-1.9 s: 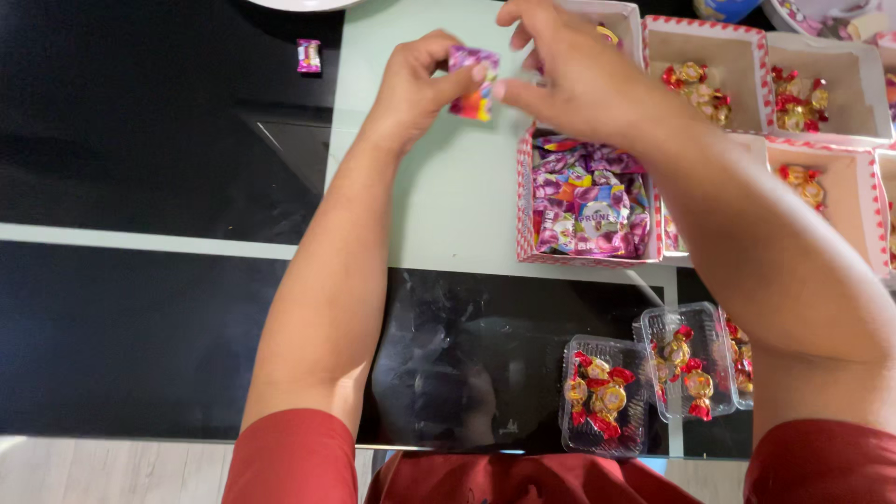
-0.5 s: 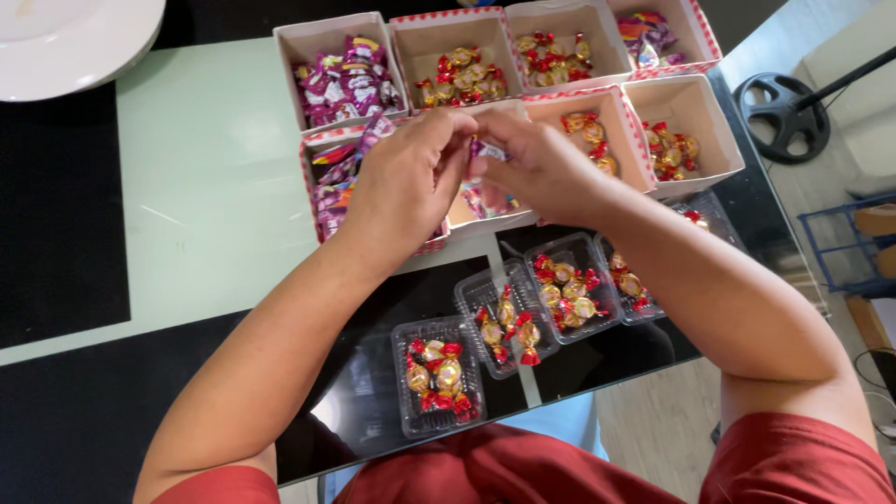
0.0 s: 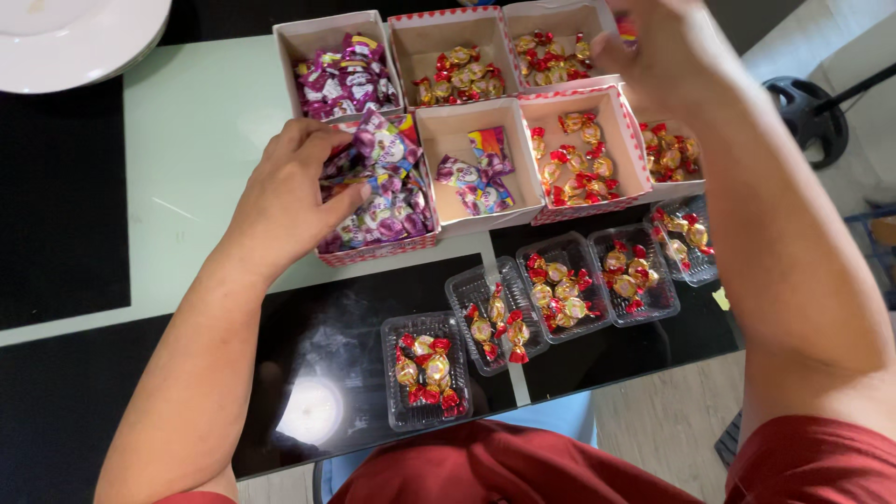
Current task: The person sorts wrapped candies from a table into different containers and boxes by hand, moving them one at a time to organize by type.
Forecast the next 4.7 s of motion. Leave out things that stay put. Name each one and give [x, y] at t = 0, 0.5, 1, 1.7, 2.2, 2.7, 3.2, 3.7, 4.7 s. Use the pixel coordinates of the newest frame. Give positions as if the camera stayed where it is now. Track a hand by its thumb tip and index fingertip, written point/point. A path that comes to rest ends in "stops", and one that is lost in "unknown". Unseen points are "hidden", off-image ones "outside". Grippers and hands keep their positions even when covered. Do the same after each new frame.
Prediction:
handful of purple candy packets: hidden [364, 199] [346, 198] [245, 93] [213, 242] [237, 236] [204, 236] [208, 247] hidden
handful of purple candy packets: hidden hidden hidden hidden hidden [351, 186] [363, 189] [340, 141] [195, 224]
left hand: [363, 194]/[347, 138] [350, 231]/[324, 171] [339, 196]/[300, 138] [60, 149]/[79, 113] [59, 122]/[83, 126] [201, 162]/[175, 141] [281, 263]/[259, 223] [169, 226]/[125, 197] [167, 223]/[128, 188]
right hand: [600, 50]/[606, 19] [390, 234]/[333, 155] [366, 214]/[326, 175] [259, 127]/[264, 106] [225, 263]/[157, 216] [381, 215]/[332, 133] [392, 240]/[338, 177] [362, 181]/[338, 150] [367, 228]/[329, 161]

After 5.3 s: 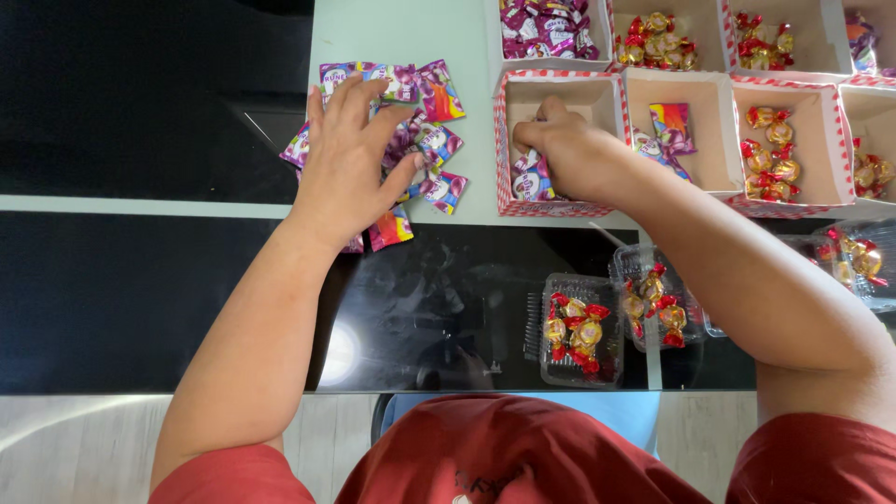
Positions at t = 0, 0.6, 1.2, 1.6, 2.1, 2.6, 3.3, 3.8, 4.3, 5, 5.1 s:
handful of purple candy packets: [533, 174] [413, 137] hidden hidden hidden hidden hidden hidden hidden hidden hidden
handful of purple candy packets: hidden [530, 180] [532, 170] [527, 174] [490, 77] hidden hidden hidden hidden hidden hidden
bunch of gold and red candies: [575, 330] [575, 330] [575, 330] [575, 330] [575, 330] [575, 330] [551, 329] [536, 332] [572, 303] [421, 251] [414, 254]
clear plastic tray: [581, 329] [581, 329] [581, 329] [581, 329] [581, 329] [581, 329] [565, 320] [558, 321] [586, 349] [576, 345] [576, 345]
left hand: [417, 163]/[409, 116] [390, 121]/[359, 73] [445, 276]/[469, 173] [420, 192]/[415, 114] [329, 250]/[294, 105] [327, 188]/[303, 81] [538, 373]/[576, 254] [541, 383]/[567, 266] [548, 368]/[567, 236] [399, 245]/[383, 223] [389, 243]/[387, 208]
right hand: [557, 175]/[517, 145] [423, 120]/[397, 77] [546, 202]/[514, 141] [541, 195]/[517, 159] [488, 100]/[473, 65] [493, 174]/[479, 114] [560, 362]/[551, 294] [543, 348]/[523, 308] [573, 322]/[556, 288] [423, 266]/[401, 244] [416, 269]/[394, 242]

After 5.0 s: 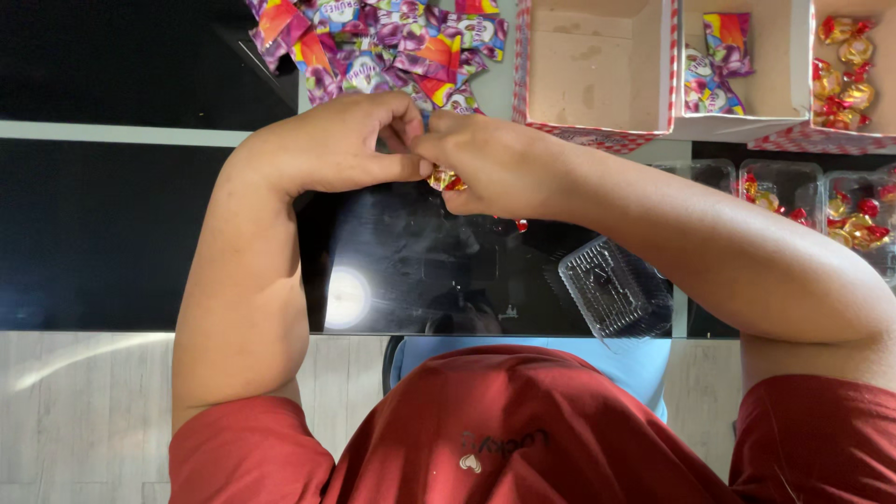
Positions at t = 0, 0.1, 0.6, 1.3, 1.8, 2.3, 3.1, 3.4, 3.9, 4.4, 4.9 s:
bunch of gold and red candies: [448, 179] [440, 182] [451, 215] [465, 245] [452, 205] [452, 205] [452, 205] [452, 205] [452, 205] [432, 221] [414, 213]
bunch of gold and red candies: hidden hidden hidden [680, 232] [666, 240] [662, 241] [656, 150] [444, 167] [419, 154] [454, 180] [423, 168]
clear plastic tray: [606, 286] [606, 286] [606, 286] [606, 286] [607, 284] [589, 303] [537, 267] [537, 267] [550, 277] [552, 225] [554, 199]
clear plastic tray: [693, 179] [693, 179] [693, 179] [693, 179] [714, 198] [696, 211] [679, 196] stops
left hand: [425, 172]/[408, 150] [414, 170]/[413, 133] [459, 184]/[442, 129] [474, 217]/[490, 154] [619, 266]/[654, 204] [622, 280]/[690, 171] [492, 182]/[483, 92] [416, 212]/[399, 141] [419, 196]/[397, 133] [458, 174]/[455, 123] [430, 134]/[413, 132]
right hand: [450, 196]/[427, 171] [442, 199]/[420, 169] [558, 196]/[536, 142] [675, 258]/[653, 193] [658, 256]/[641, 220] [655, 247]/[634, 221] [622, 176]/[625, 131] [454, 187]/[434, 154] [493, 239]/[458, 188] [560, 192]/[548, 169] [465, 236]/[449, 221]

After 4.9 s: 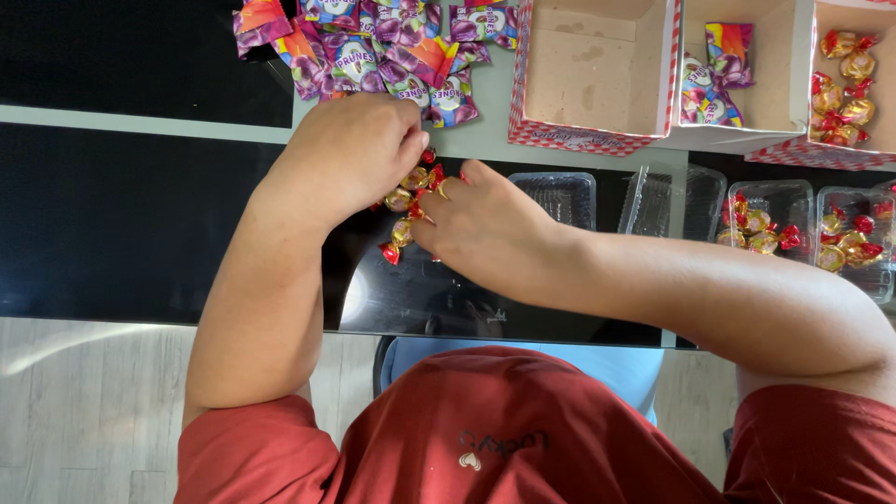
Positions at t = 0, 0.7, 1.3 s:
bunch of gold and red candies: [406, 231] [491, 229] [491, 229]
bunch of gold and red candies: [416, 182] [516, 167] [516, 167]
left hand: [424, 140]/[406, 137] [525, 166]/[511, 141] [685, 293]/[731, 235]
right hand: [460, 249]/[444, 234] [881, 220]/[887, 175] [725, 270]/[719, 190]

